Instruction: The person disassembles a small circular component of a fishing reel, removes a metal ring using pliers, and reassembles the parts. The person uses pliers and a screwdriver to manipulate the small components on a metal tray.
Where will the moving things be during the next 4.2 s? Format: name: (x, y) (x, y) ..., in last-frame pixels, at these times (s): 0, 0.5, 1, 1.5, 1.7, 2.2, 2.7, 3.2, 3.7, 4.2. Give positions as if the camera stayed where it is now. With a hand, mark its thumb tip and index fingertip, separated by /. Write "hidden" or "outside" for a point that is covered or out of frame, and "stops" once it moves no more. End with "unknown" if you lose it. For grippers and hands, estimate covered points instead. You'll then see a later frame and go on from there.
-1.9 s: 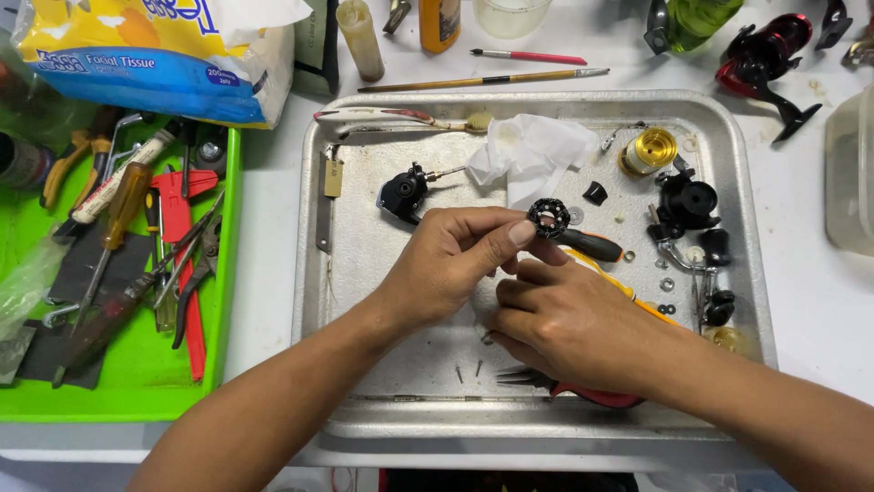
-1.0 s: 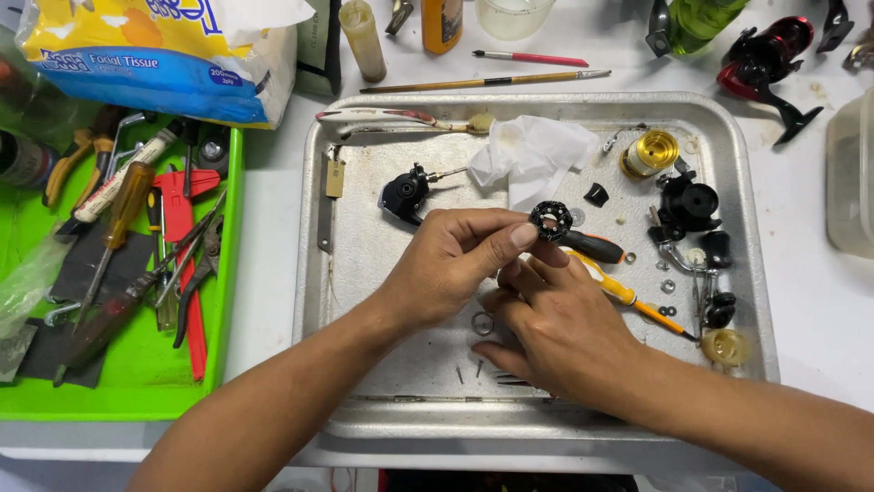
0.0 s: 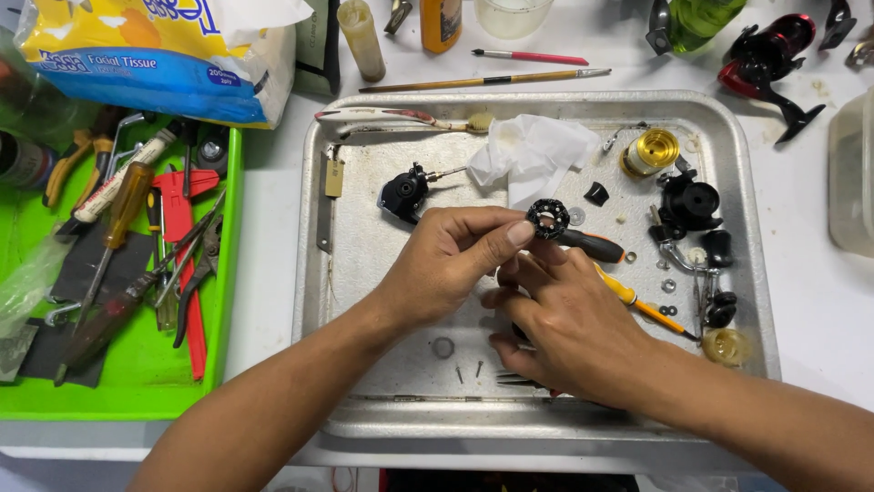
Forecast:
black round bearing housing: (548, 217) (532, 200) (532, 199) (531, 200) (532, 200) (538, 200) (563, 241) (571, 249) (575, 255) (578, 266)
thin silver metal ring: (442, 347) (462, 330) (480, 314) (481, 314) (486, 316) (577, 293) (583, 243) (574, 252) (576, 260) (580, 271)
left hand: (528, 231)/(547, 247) (517, 213)/(543, 236) (527, 205)/(552, 193) (519, 205)/(543, 197) (519, 205)/(544, 199) (522, 214)/(549, 230) (548, 248)/(573, 265) (554, 261)/(575, 279) (556, 267)/(573, 283) (562, 278)/(577, 293)
right hand: (495, 342)/(494, 302) (451, 349)/(455, 350) (475, 326)/(494, 297) (485, 315)/(483, 304) (487, 323)/(491, 302) (584, 313)/(576, 274) (585, 258)/(593, 216) (580, 271)/(585, 233) (592, 269)/(589, 213) (580, 289)/(573, 225)

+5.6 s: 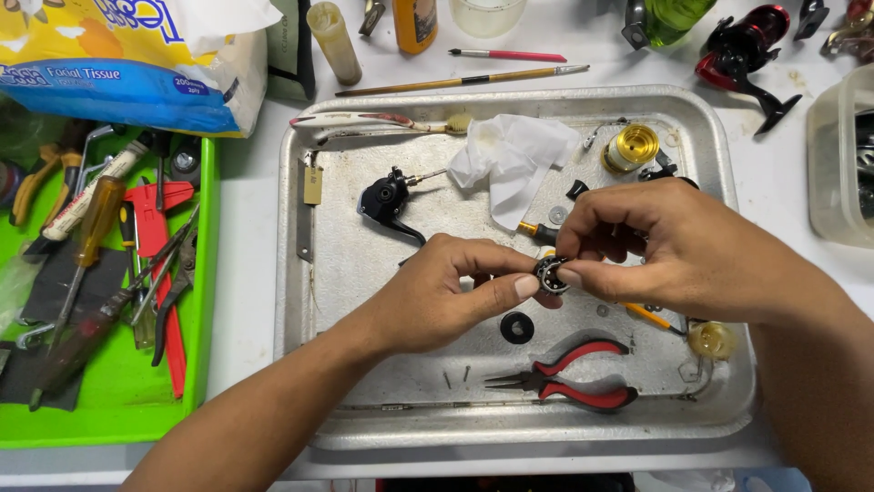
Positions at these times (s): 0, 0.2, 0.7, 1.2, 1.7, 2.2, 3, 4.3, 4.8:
black round bearing housing: (552, 275) (546, 274) (539, 266) (540, 266) (537, 264) (533, 260) (538, 257) (531, 254) (534, 248)
thin silver metal ring: (553, 279) (549, 278) (542, 268) (541, 269) (538, 266) (535, 261) (538, 258) (531, 257) (534, 248)
left hand: (537, 286)/(558, 291) (541, 287)/(553, 294) (536, 274)/(543, 294) (537, 278)/(546, 290) (537, 277)/(544, 288) (532, 274)/(540, 285) (536, 271)/(547, 281) (525, 257)/(545, 265) (522, 260)/(540, 262)
right hand: (564, 278)/(567, 270) (556, 277)/(560, 272) (567, 251)/(552, 259) (558, 272)/(555, 273) (549, 266)/(553, 271) (546, 262)/(553, 267) (550, 259)/(554, 267) (540, 256)/(546, 262) (548, 298)/(528, 222)

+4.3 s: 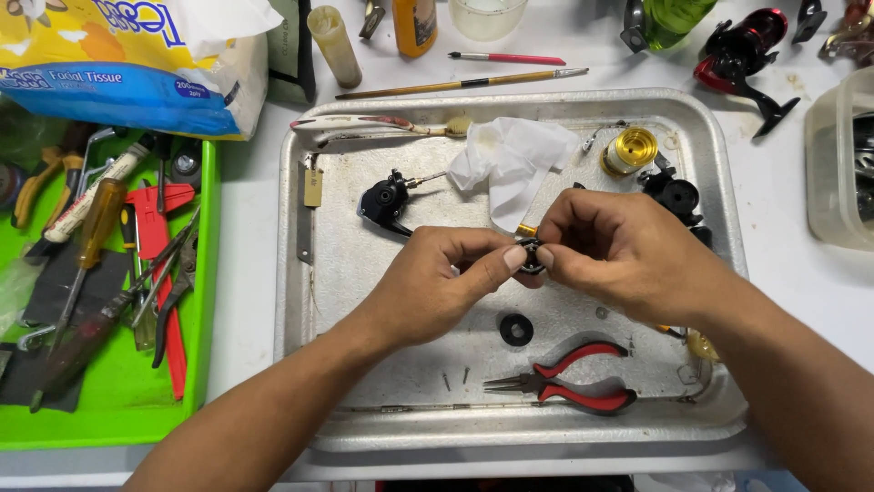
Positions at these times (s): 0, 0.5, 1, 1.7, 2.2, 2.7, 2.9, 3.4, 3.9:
black round bearing housing: (530, 256) (532, 249) (537, 257) (538, 266) (528, 266) (535, 278) (530, 262) (464, 183) (517, 233)
thin silver metal ring: (530, 258) (532, 249) (537, 257) (539, 267) (529, 268) (536, 278) (532, 263) (464, 182) hidden
left hand: (523, 258)/(543, 266) (520, 262)/(538, 264) (532, 288)/(548, 264) (528, 294)/(552, 242) (515, 290)/(516, 238) (519, 298)/(533, 251) (515, 286)/(525, 243) (446, 203)/(462, 167) (500, 240)/(523, 207)
right hand: (539, 257)/(545, 263) (546, 299)/(527, 223) (547, 286)/(535, 233) (555, 286)/(535, 233) (534, 284)/(528, 234) (539, 303)/(525, 251) (539, 315)/(534, 218) (615, 183)/(596, 162) (508, 256)/(503, 196)

